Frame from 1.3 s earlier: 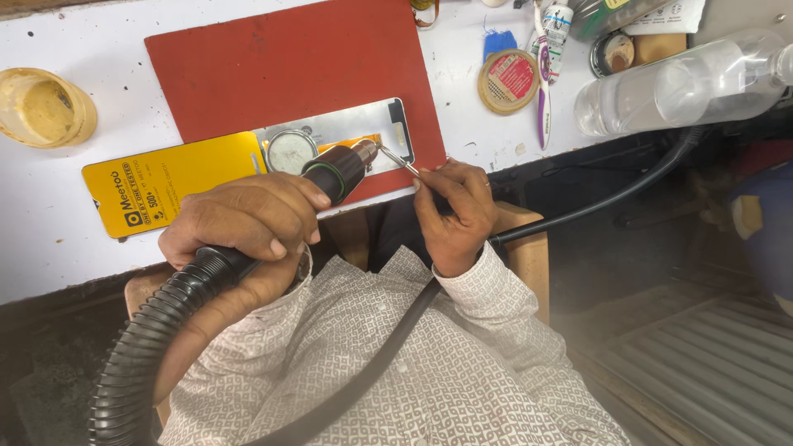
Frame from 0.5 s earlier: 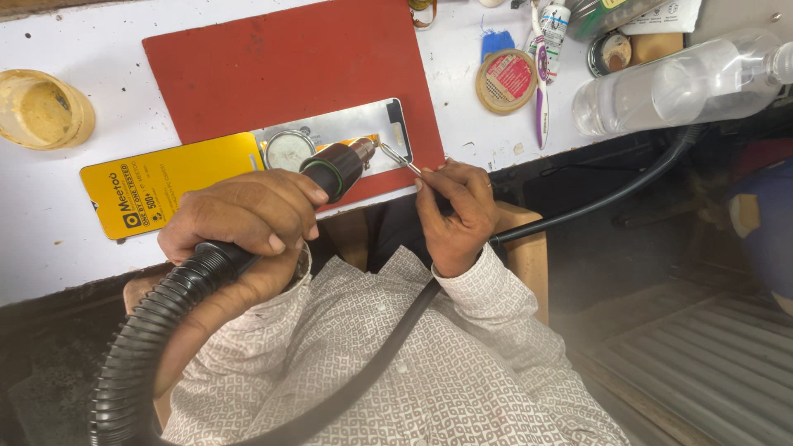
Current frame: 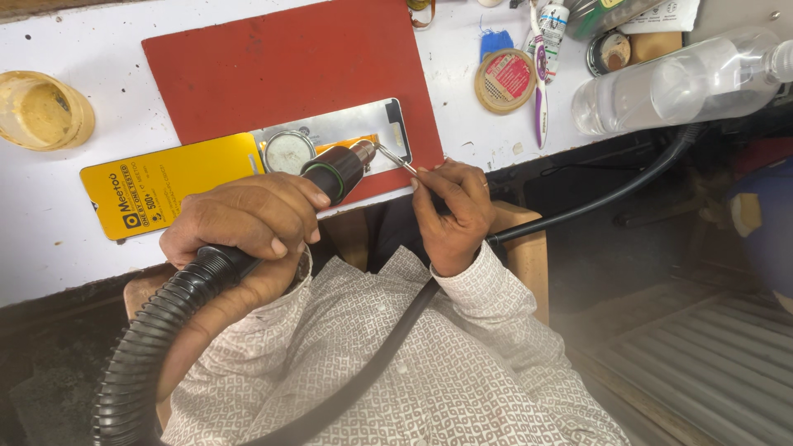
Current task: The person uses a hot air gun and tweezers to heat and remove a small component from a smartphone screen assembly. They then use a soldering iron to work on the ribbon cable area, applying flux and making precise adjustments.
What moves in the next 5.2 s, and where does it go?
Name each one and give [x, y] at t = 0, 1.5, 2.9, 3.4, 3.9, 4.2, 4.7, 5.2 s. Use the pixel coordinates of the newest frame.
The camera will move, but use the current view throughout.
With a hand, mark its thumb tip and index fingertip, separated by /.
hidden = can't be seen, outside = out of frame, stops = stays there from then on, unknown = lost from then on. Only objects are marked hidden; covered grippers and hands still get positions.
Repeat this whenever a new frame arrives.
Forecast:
black hot air gun with hose: [318, 185] [314, 183] [320, 178] [331, 157] [338, 161] stops
left hand: [290, 253]/[266, 238] [249, 265]/[267, 237] [264, 274]/[269, 232] [277, 241]/[296, 196] [278, 240]/[305, 203] [280, 234]/[300, 198] [278, 249]/[299, 196] [282, 240]/[302, 199]
right hand: [416, 179]/[420, 171] [417, 180]/[421, 171] [421, 181]/[426, 171] [428, 176]/[436, 164] [422, 176]/[429, 165] stops

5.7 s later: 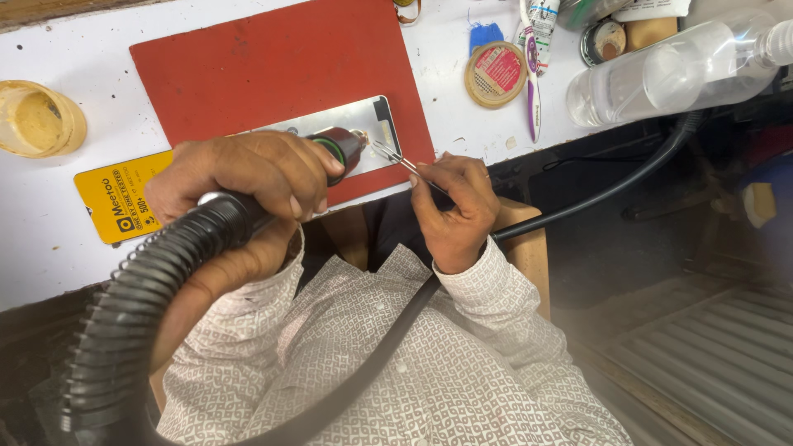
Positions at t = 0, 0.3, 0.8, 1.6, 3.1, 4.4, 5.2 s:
left hand: [296, 238]/[289, 213] [298, 231]/[284, 207] [288, 245]/[283, 212] [314, 215]/[285, 213] [308, 221]/[281, 213] [260, 251]/[277, 203] [280, 233]/[276, 203]
right hand: [415, 175]/[420, 166] [412, 173]/[415, 165] [409, 175]/[413, 167] [411, 179]/[414, 172] [407, 177]/[413, 173] [414, 189]/[418, 182] [405, 173]/[408, 169]

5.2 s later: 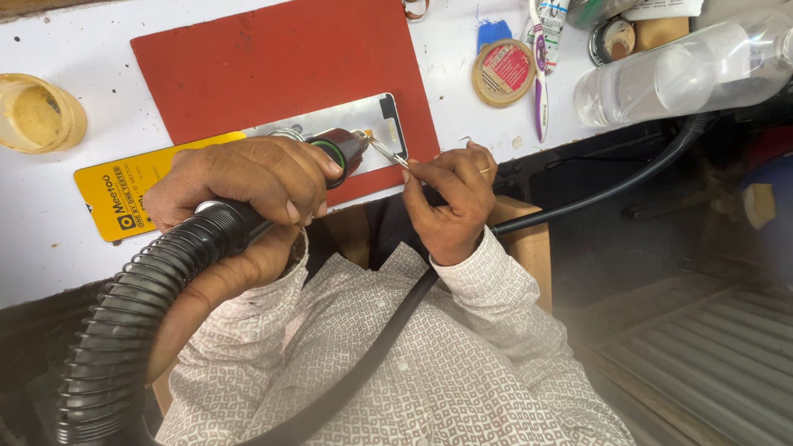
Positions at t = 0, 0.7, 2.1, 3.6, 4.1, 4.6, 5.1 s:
left hand: [286, 234]/[282, 203] [266, 254]/[282, 204] [249, 259]/[285, 199] [273, 244]/[277, 203] [275, 257]/[279, 208] [276, 254]/[280, 212] [281, 250]/[285, 203]
right hand: [409, 172]/[411, 167] [419, 170]/[426, 163] [422, 171]/[426, 164] stops

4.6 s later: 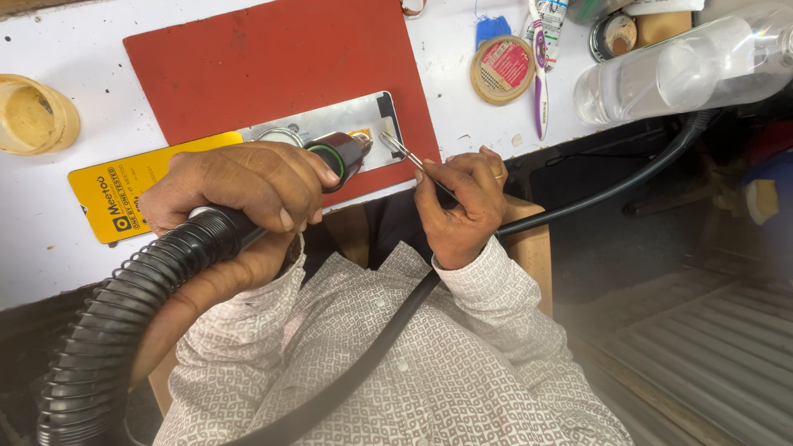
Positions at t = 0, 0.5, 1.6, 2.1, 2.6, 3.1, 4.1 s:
left hand: [274, 257]/[277, 214] [279, 252]/[282, 204] [285, 247]/[278, 211] [301, 231]/[277, 207] [264, 266]/[279, 221] [231, 270]/[274, 224] [244, 256]/[267, 217]

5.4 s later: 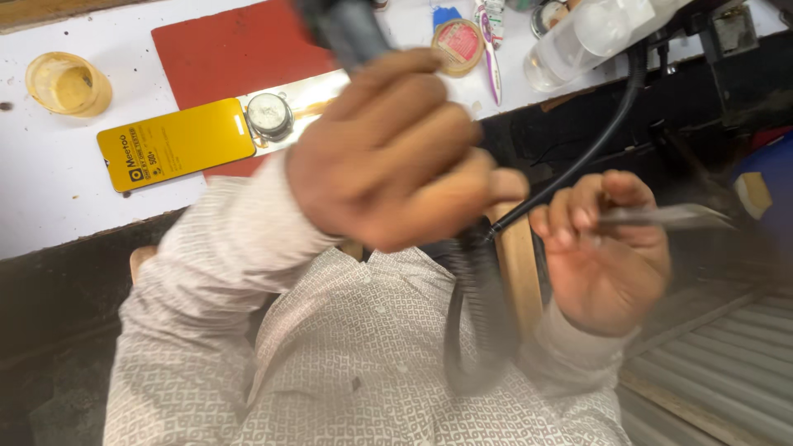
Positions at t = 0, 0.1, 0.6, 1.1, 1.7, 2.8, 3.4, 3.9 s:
black hot air gun with hose: [363, 56] [444, 65] outside outside [783, 27] hidden hidden hidden
curved metal tweezers: [657, 217] [707, 253] hidden hidden [766, 84] hidden [428, 94] [416, 98]
left hand: [490, 184]/[450, 164] [535, 155]/[522, 169] [780, 269]/outside [403, 220]/[408, 191] [332, 237]/[322, 213] [309, 238]/[295, 215] [312, 233]/[302, 215] [312, 234]/[302, 217]
right hand: [592, 240]/[608, 194] [631, 265]/[619, 224] [754, 288]/[728, 251] outside [775, 39]/[756, 39] outside [443, 105]/[439, 90] [430, 105]/[431, 91]

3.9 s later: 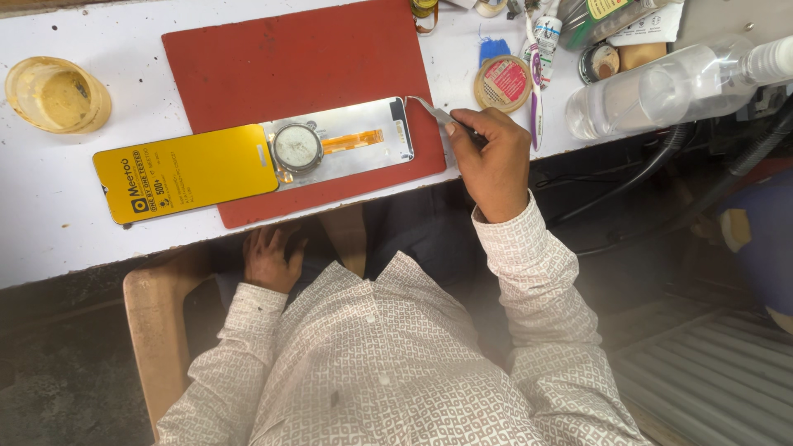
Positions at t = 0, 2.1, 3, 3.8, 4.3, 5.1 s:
curved metal tweezers: [439, 116] [442, 117] [462, 83] [410, 85] [408, 75] [408, 75]
right hand: [453, 126]/[455, 111] [451, 125]/[453, 117] [455, 104]/[456, 85] [414, 104]/[413, 88] stops

